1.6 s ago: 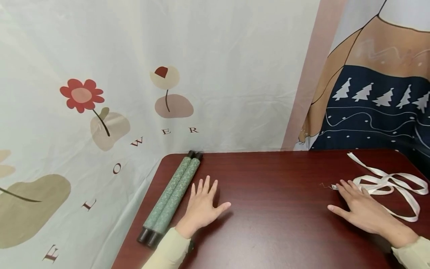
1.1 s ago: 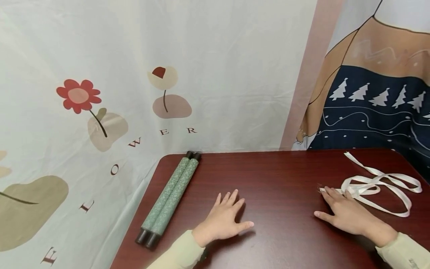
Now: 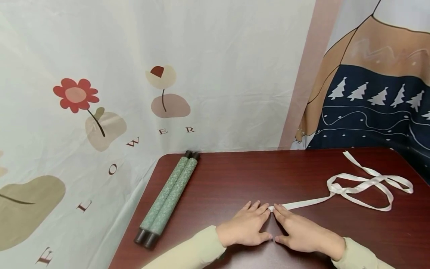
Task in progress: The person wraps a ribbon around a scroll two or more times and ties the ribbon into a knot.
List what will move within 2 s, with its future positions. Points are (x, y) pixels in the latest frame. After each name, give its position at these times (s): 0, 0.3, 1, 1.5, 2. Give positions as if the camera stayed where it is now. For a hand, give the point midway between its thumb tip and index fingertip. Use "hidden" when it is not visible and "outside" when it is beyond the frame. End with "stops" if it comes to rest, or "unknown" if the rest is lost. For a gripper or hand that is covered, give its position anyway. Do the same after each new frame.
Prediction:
white ribbon: (359, 188) (356, 188) (355, 188) (355, 189) (349, 191)
left hand: (266, 223) (260, 215) (251, 217) (235, 214) (221, 212)
right hand: (268, 225) (263, 226) (285, 213) (311, 211) (327, 211)

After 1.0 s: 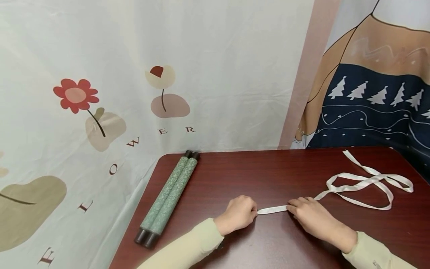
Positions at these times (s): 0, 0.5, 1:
left hand: (251, 217) (235, 213) (221, 212)
right hand: (285, 213) (311, 210) (327, 210)

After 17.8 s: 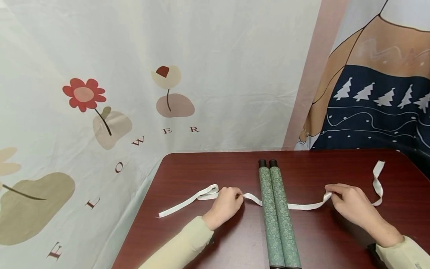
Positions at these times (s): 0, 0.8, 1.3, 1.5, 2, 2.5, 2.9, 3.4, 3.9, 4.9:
white ribbon: (291, 206) (290, 204) (284, 189) (280, 188) (275, 188) (273, 191) (275, 192) (276, 193) (279, 195) (293, 194)
left hand: (236, 198) (255, 186) (267, 189) (272, 192) (275, 193) (273, 195) (273, 196) (272, 198) (271, 197) (269, 195)
right hand: (324, 191) (295, 183) (274, 178) (269, 176) (257, 178) (267, 183) (270, 196) (271, 194) (286, 200) (337, 195)

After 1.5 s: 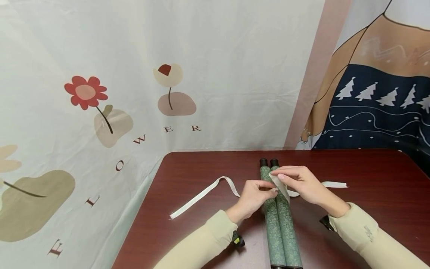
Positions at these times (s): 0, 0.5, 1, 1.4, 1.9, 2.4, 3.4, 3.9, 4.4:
white ribbon: (282, 188) (276, 188) (274, 190) (276, 191) (277, 192) (281, 194) (295, 194) (299, 193) (296, 197)
right hand: (271, 175) (259, 177) (269, 183) (271, 195) (273, 193) (288, 199) (339, 195) (379, 194) (384, 191)

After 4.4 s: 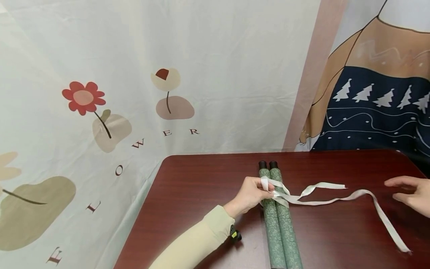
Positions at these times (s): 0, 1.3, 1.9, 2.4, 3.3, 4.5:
white ribbon: (296, 199) (312, 189) stops
left hand: (269, 194) (272, 186) (270, 186) (268, 191) (266, 185) (271, 204)
right hand: (383, 191) (270, 196) (270, 188) (271, 191) (271, 188) (282, 196)

